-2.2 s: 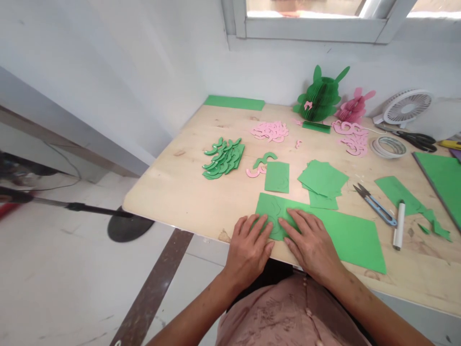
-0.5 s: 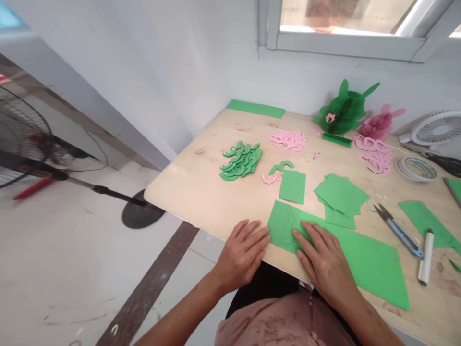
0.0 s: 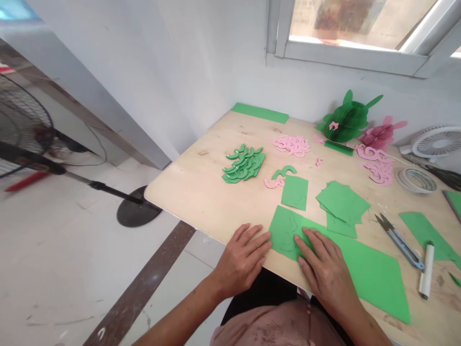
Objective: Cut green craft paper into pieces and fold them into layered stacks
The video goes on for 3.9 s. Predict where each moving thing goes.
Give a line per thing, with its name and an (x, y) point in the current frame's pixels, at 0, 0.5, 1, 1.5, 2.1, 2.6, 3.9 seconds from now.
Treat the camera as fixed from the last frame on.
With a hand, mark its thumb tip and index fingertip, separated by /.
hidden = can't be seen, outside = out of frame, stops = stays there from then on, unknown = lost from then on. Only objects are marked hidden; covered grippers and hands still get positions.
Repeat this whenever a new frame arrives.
left hand: (262, 257)/(274, 248) (262, 258)/(275, 247) (261, 258)/(275, 248) (280, 254)/(293, 249) (286, 271)/(299, 263) (288, 271)/(299, 263) (293, 217)/(291, 216)

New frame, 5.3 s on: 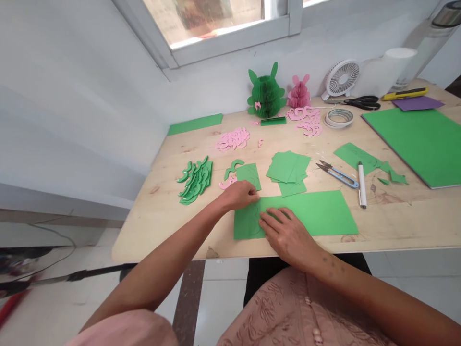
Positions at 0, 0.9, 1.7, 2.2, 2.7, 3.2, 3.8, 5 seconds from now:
long green paper strip: (297, 212) (287, 208) (284, 210) (268, 208) (266, 195) (266, 198) stops
left hand: (259, 199)/(250, 205) (250, 213)/(245, 220) (251, 215)/(242, 221) (240, 215)/(233, 221) (247, 203)/(240, 211) (225, 224)/(234, 213) (237, 226)/(248, 224) (241, 230)/(248, 225)
right hand: (268, 233)/(258, 224) (269, 246)/(259, 238) (261, 254)/(254, 237) (258, 241)/(248, 232) (274, 218)/(262, 213) (276, 225)/(265, 219) (283, 223)/(265, 220) (279, 228)/(267, 225)

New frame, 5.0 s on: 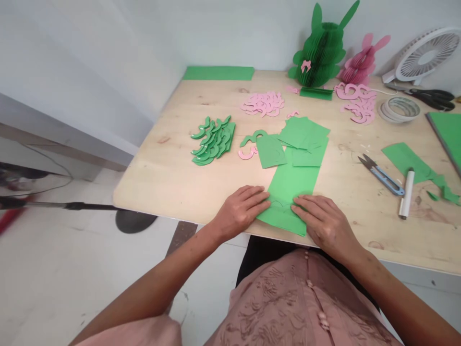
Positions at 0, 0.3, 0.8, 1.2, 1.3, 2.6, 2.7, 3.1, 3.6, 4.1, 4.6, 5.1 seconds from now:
left hand: (262, 209)/(271, 206) (261, 210)/(271, 205) (261, 210)/(272, 206) (262, 211)/(272, 206) (262, 212)/(272, 207) (256, 208)/(266, 194) (256, 208)/(267, 196) (251, 215)/(267, 209) (256, 214)/(261, 216) (257, 215)/(261, 216) (256, 212)/(272, 209) (261, 212)/(271, 211)

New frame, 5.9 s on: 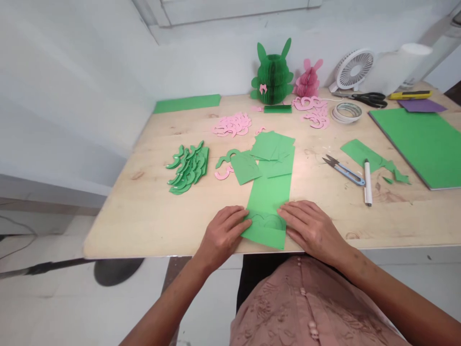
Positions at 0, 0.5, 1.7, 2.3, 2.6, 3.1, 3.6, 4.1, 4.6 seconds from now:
left hand: (243, 229)/(253, 225) (243, 229)/(253, 225) (233, 220)/(250, 210) (238, 217)/(250, 207) (238, 218)/(251, 214) (241, 217)/(252, 215) (241, 211)/(251, 213) (241, 210)/(251, 211) (245, 208)/(250, 209)
right hand: (288, 227)/(277, 215) (289, 225)/(279, 215) (288, 224)/(279, 223) (288, 223)/(280, 224) (288, 223)/(280, 222) (287, 222)/(281, 222) (288, 219)/(281, 222) (287, 217)/(282, 220) (285, 214)/(284, 218)

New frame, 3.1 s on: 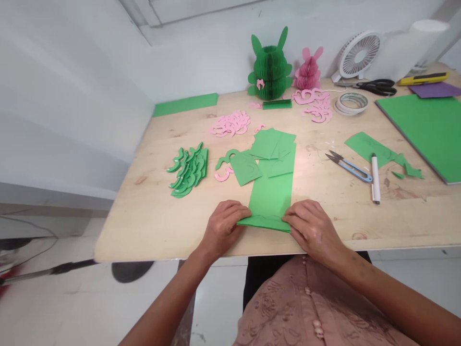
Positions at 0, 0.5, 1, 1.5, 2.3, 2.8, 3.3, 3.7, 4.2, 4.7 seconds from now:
right hand: (289, 223)/(283, 223) (290, 221)/(283, 223) (289, 218)/(283, 222) (287, 215)/(286, 220) (289, 215)/(281, 217) (291, 211)/(281, 215) (290, 213)/(282, 216) (289, 212)/(282, 215) (291, 213)/(283, 217) (296, 216)/(287, 220)

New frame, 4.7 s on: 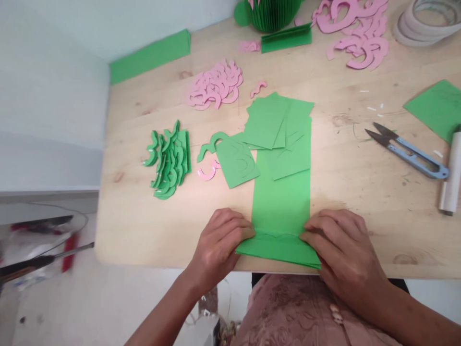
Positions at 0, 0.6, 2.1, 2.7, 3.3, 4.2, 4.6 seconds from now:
long green paper strip: (282, 199) (281, 193) (284, 193) (285, 188) (285, 189) (282, 191) (281, 186)
left hand: (246, 237)/(258, 238) (246, 228)/(254, 225) (262, 251)/(264, 230) (302, 275)/(290, 235) unknown
right hand: (317, 240)/(303, 242) (310, 235)/(303, 238) (305, 234)/(310, 238) (305, 233)/(311, 237) (305, 234)/(311, 238) (305, 215)/(299, 200) (279, 203)/(277, 194)

